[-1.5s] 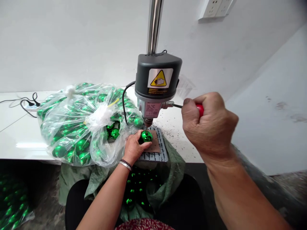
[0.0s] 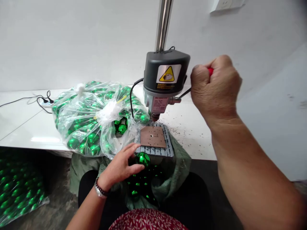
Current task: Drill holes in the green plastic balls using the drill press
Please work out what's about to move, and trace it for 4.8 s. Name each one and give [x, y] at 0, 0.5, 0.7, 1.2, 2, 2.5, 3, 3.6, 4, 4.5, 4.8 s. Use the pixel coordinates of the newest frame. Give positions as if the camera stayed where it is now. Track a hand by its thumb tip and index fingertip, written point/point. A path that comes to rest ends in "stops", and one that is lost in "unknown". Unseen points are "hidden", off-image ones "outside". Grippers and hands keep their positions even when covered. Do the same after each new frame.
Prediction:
drill press lever with red knob: [209, 72] [209, 72] [210, 72] [209, 72] [206, 71] [206, 72] [209, 93] [206, 107] [202, 113] [206, 81] [204, 70]
shiny green plastic ball: hidden [123, 124] [123, 125] [132, 130] [147, 129] [151, 133] [152, 133] [152, 133] [152, 133] [152, 133] [149, 141]
left hand: [141, 161]/[141, 144] [126, 129]/[124, 125] [125, 131]/[122, 127] [130, 129]/[131, 121] [153, 131]/[148, 126] [155, 137]/[149, 126] [156, 137]/[150, 128] [156, 137]/[150, 128] [156, 137]/[150, 128] [155, 137]/[150, 129] [152, 148]/[148, 134]
right hand: [199, 67]/[200, 74] [198, 67]/[201, 74] [199, 67]/[202, 74] [198, 67]/[203, 72] [197, 65]/[200, 72] [195, 66]/[198, 72] [198, 83]/[199, 90] [196, 99]/[198, 103] [192, 106]/[195, 108] [196, 78]/[197, 86] [194, 66]/[200, 72]

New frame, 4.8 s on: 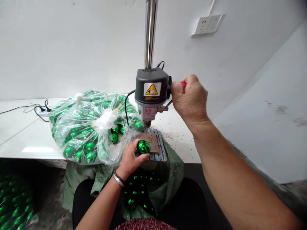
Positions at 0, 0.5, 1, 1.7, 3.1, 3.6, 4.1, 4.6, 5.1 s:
drill press lever with red knob: [183, 86] [184, 86] [184, 86] [185, 87] [183, 86] [183, 87] [183, 88] [186, 92] [186, 114]
shiny green plastic ball: hidden hidden [120, 136] [118, 133] [141, 137] [144, 138] [146, 138] stops
left hand: [146, 154]/[142, 140] [117, 139]/[119, 132] [117, 138]/[117, 132] [120, 137]/[119, 129] [147, 140]/[142, 133] [149, 140]/[144, 132] [150, 142]/[147, 135] stops
right hand: [174, 82]/[180, 87] [175, 84]/[180, 87] [176, 84]/[180, 87] [175, 84]/[181, 88] [177, 81]/[181, 87] [177, 82]/[182, 88] [177, 84]/[181, 89] [177, 86]/[182, 93] [177, 106]/[180, 111]

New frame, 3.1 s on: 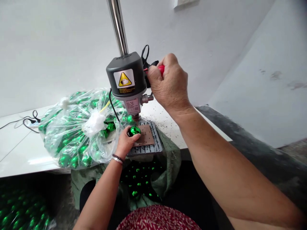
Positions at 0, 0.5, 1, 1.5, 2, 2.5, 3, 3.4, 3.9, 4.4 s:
drill press lever with red knob: [160, 70] [160, 71] [161, 73] [164, 77] [167, 101] [166, 113] [165, 120] [166, 78] [168, 79] [167, 81]
shiny green plastic ball: [134, 132] [137, 133] [139, 132] [140, 133] [140, 133] [140, 133] [140, 133] [135, 141] hidden hidden
left hand: [140, 134]/[135, 128] [142, 134]/[137, 127] [144, 136]/[140, 129] [144, 136]/[140, 129] [144, 137]/[140, 130] [144, 137]/[139, 130] [144, 137]/[139, 130] [139, 148]/[136, 135] [110, 133]/[113, 128] [116, 132]/[114, 125]
right hand: [153, 65]/[158, 71] [153, 67]/[160, 72] [153, 69]/[158, 74] [152, 72]/[160, 78] [157, 95]/[161, 99] [157, 107]/[161, 110] [156, 113]/[161, 113] [153, 75]/[160, 79] [155, 78]/[159, 78] [154, 79]/[159, 80]

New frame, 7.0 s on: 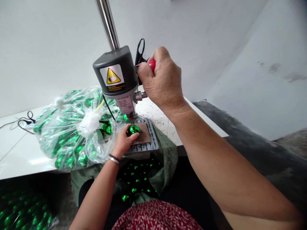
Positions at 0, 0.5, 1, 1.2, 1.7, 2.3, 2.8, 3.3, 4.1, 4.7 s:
drill press lever with red knob: [152, 66] [152, 66] [151, 66] [152, 66] [151, 66] [151, 65] [156, 83] [161, 98] [160, 117] [160, 76]
shiny green plastic ball: [133, 131] [133, 131] [132, 129] [133, 130] [131, 129] [135, 130] [136, 131] [136, 131] [136, 131] [132, 139]
left hand: [137, 133]/[134, 125] [138, 133]/[136, 127] [134, 129]/[134, 127] [136, 132]/[133, 126] [134, 129]/[133, 126] [139, 133]/[135, 125] [140, 134]/[137, 128] [140, 135]/[137, 128] [140, 136]/[137, 129] [136, 146]/[133, 134]
right hand: [142, 64]/[148, 67] [143, 64]/[149, 68] [144, 63]/[150, 68] [144, 64]/[150, 68] [145, 63]/[152, 65] [144, 64]/[150, 66] [145, 78]/[149, 84] [149, 94]/[156, 97] [150, 113]/[154, 113] [145, 75]/[151, 76]

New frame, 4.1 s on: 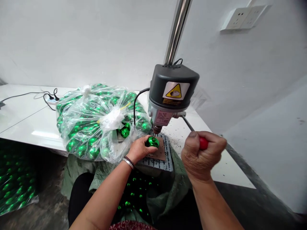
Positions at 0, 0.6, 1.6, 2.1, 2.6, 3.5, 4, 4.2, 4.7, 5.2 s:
drill press lever with red knob: [202, 143] [219, 104] [223, 107] [215, 107] [215, 109] [216, 108] [217, 108] [217, 108] [214, 96] [214, 96]
shiny green plastic ball: [153, 143] [148, 150] hidden hidden hidden hidden hidden hidden hidden hidden
shiny green plastic ball: hidden hidden hidden hidden hidden [120, 131] [136, 146] [143, 149] [144, 140] [148, 140]
left hand: [156, 149]/[154, 141] [151, 158]/[150, 145] [125, 187]/[124, 176] unknown
right hand: [191, 135]/[194, 136] [201, 96]/[207, 100] [214, 100]/[223, 107] [198, 102]/[208, 104] [199, 103]/[207, 105] [202, 103]/[209, 105] [203, 101]/[209, 103] [205, 100]/[209, 103] [204, 89]/[207, 94] [206, 89]/[207, 94]

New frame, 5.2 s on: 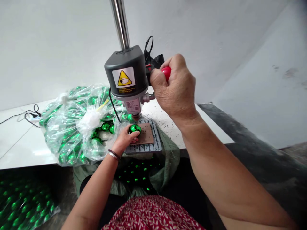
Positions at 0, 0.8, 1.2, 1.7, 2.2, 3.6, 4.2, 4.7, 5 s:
drill press lever with red knob: [165, 73] [170, 90] [169, 104] [168, 118] [167, 74] stops
shiny green plastic ball: [135, 130] [139, 131] [140, 131] [140, 131] [137, 143] hidden hidden hidden hidden
left hand: [140, 132]/[137, 126] [144, 135]/[141, 128] [144, 136]/[140, 128] [143, 136]/[141, 128] [140, 151]/[138, 138] [133, 132]/[135, 130] [133, 137]/[129, 131] [137, 133]/[132, 126] [140, 135]/[137, 126]
right hand: [156, 68]/[160, 73] [156, 86]/[161, 90] [160, 98]/[163, 103] [158, 115]/[160, 116] [155, 72]/[162, 74] [155, 69]/[161, 74] stops

